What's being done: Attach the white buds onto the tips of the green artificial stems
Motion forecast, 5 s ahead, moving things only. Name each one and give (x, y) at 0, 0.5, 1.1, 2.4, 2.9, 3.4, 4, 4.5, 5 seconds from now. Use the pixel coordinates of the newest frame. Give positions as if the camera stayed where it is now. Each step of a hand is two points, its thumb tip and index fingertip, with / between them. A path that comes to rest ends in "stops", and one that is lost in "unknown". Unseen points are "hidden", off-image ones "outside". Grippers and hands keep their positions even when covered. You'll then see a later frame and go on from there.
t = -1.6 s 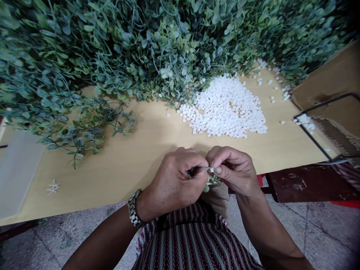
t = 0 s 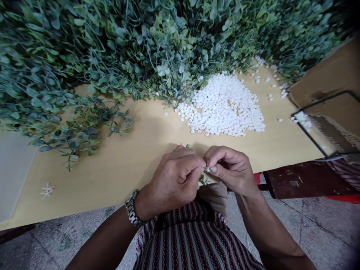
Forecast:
green artificial sprig: (202, 176) (202, 175) (202, 174) (205, 176) (205, 176) (204, 177) (209, 178) (201, 155) (194, 163)
white bud: (208, 170) (206, 168) (206, 166) (208, 166) (207, 168) hidden hidden hidden (202, 179)
left hand: (200, 164)/(205, 177) (200, 163)/(203, 178) (200, 162)/(203, 177) (203, 163)/(206, 172) (202, 164)/(206, 178) (205, 165)/(208, 177) (210, 169)/(217, 178) (203, 151)/(205, 133) (205, 151)/(201, 157)
right hand: (208, 169)/(210, 170) (207, 167)/(209, 168) (206, 165)/(208, 167) (209, 166)/(210, 166) (208, 167)/(212, 169) (208, 168)/(212, 169) (214, 170)/(216, 173) (215, 174)/(213, 179) (220, 167)/(210, 165)

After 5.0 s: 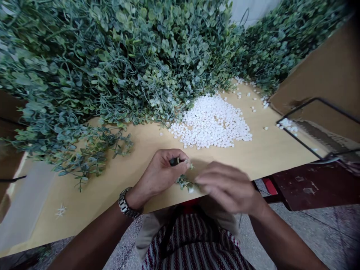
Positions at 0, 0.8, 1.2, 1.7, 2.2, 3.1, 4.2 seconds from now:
green artificial sprig: (183, 175) (186, 182) (191, 177) (196, 182) (197, 185) (199, 186) (187, 165)
white bud: (191, 190) (200, 200) hidden hidden hidden hidden hidden
white bud: hidden hidden (205, 164) (206, 171) (204, 173) (206, 177) (181, 156)
left hand: (192, 165)/(189, 170) (188, 164)/(190, 162) (195, 167)/(193, 164) (203, 169)/(200, 170) (202, 168)/(199, 171) (201, 172)/(204, 179) (181, 156)/(178, 156)
right hand: (207, 178)/(196, 177) (208, 160)/(207, 162) (205, 164)/(203, 164) (205, 175)/(206, 171) (205, 175)/(204, 172) (204, 180)/(209, 176) (211, 168)/(206, 152)

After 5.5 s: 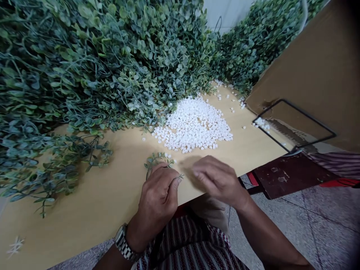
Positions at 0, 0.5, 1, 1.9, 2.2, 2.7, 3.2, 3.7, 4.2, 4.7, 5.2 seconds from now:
green artificial sprig: (160, 164) (159, 167) (162, 173) (165, 174) stops
white bud: hidden (198, 158) (188, 175) (186, 175) (185, 176) (184, 175) (181, 173) (181, 175) (185, 181) stops
left hand: (177, 179)/(183, 181) (174, 176)/(176, 176) (182, 184)/(188, 185) (182, 182)/(187, 188) (181, 182)/(187, 186) (181, 181)/(187, 186) (178, 180)/(184, 188) (178, 180)/(183, 188) (180, 182)/(185, 189) stops
right hand: (197, 170)/(191, 168) (200, 160)/(199, 162) (186, 181)/(191, 176) (186, 180)/(190, 178) (185, 180)/(189, 178) (184, 179)/(189, 179) (187, 173)/(184, 172) (182, 177)/(180, 174) (185, 181)/(186, 180) stops

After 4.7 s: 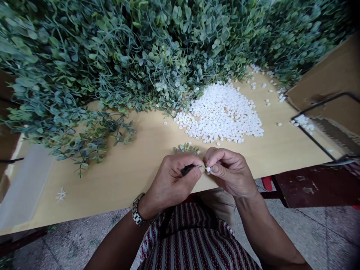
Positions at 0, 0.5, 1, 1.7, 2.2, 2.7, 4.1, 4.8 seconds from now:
green artificial sprig: (187, 155) (188, 155) (188, 156) (178, 165) hidden hidden hidden hidden
green artificial sprig: hidden hidden hidden hidden hidden hidden (169, 148) (176, 144)
small green artificial sprig: hidden hidden hidden hidden hidden hidden (147, 144) (148, 135)
left hand: (202, 169)/(207, 176) (202, 169)/(208, 177) (203, 168)/(206, 179) (209, 198)/(212, 210) unknown
right hand: (208, 168)/(209, 168) (209, 169)/(210, 169) (207, 170)/(209, 170) (214, 180)/(215, 177) (186, 175)/(182, 174) (119, 123)/(118, 127) (177, 166)/(182, 170) (183, 169)/(185, 171)

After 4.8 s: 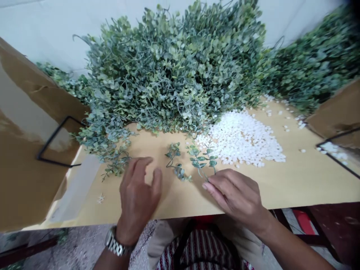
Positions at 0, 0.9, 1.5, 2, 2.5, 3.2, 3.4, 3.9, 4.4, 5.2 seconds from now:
green artificial sprig: (202, 161) (201, 166) (200, 164) (199, 175) (200, 174) (208, 178) (205, 180) (207, 180) (211, 185) (214, 188)
white bud: hidden hidden hidden hidden hidden hidden hidden hidden (230, 173) (221, 180)
left hand: (160, 168)/(160, 162) (204, 164)/(207, 171) (201, 165)/(203, 158) (201, 170)/(205, 168) (200, 176)/(206, 169) (206, 179)/(214, 176) (204, 171)/(209, 171) (204, 169)/(205, 165) (211, 174)/(212, 177) (210, 180)/(218, 186)
right hand: (208, 184)/(211, 186) (206, 195)/(207, 201) (225, 122)/(224, 115) (236, 140)/(229, 131) (238, 168)/(232, 165) (217, 177)/(214, 179) (216, 184)/(215, 184) (243, 161)/(239, 162) (233, 172)/(231, 171) (221, 179)/(221, 181)

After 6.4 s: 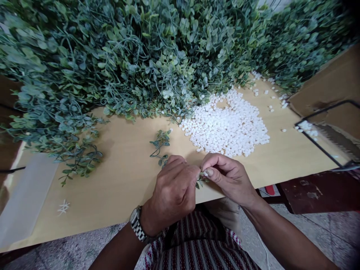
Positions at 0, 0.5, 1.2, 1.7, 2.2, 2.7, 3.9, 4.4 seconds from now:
green artificial sprig: (200, 180) (199, 181) (199, 179) (196, 179) (196, 171) (199, 174) (203, 175) (204, 174)
white bud: (206, 173) (204, 173) (203, 171) (196, 160) (202, 166) hidden hidden hidden
left hand: (195, 174)/(202, 184) (194, 174)/(202, 183) (196, 173)/(202, 182) (191, 167)/(198, 155) (205, 191)/(207, 186) (203, 182)/(205, 188) (208, 181)/(214, 187) (210, 182)/(217, 188)
right hand: (205, 171)/(204, 174) (203, 170)/(203, 174) (203, 169)/(203, 173) (246, 153)/(240, 152) (230, 155)/(227, 158) (225, 181)/(226, 184) (218, 180)/(218, 180) (218, 180)/(218, 180)

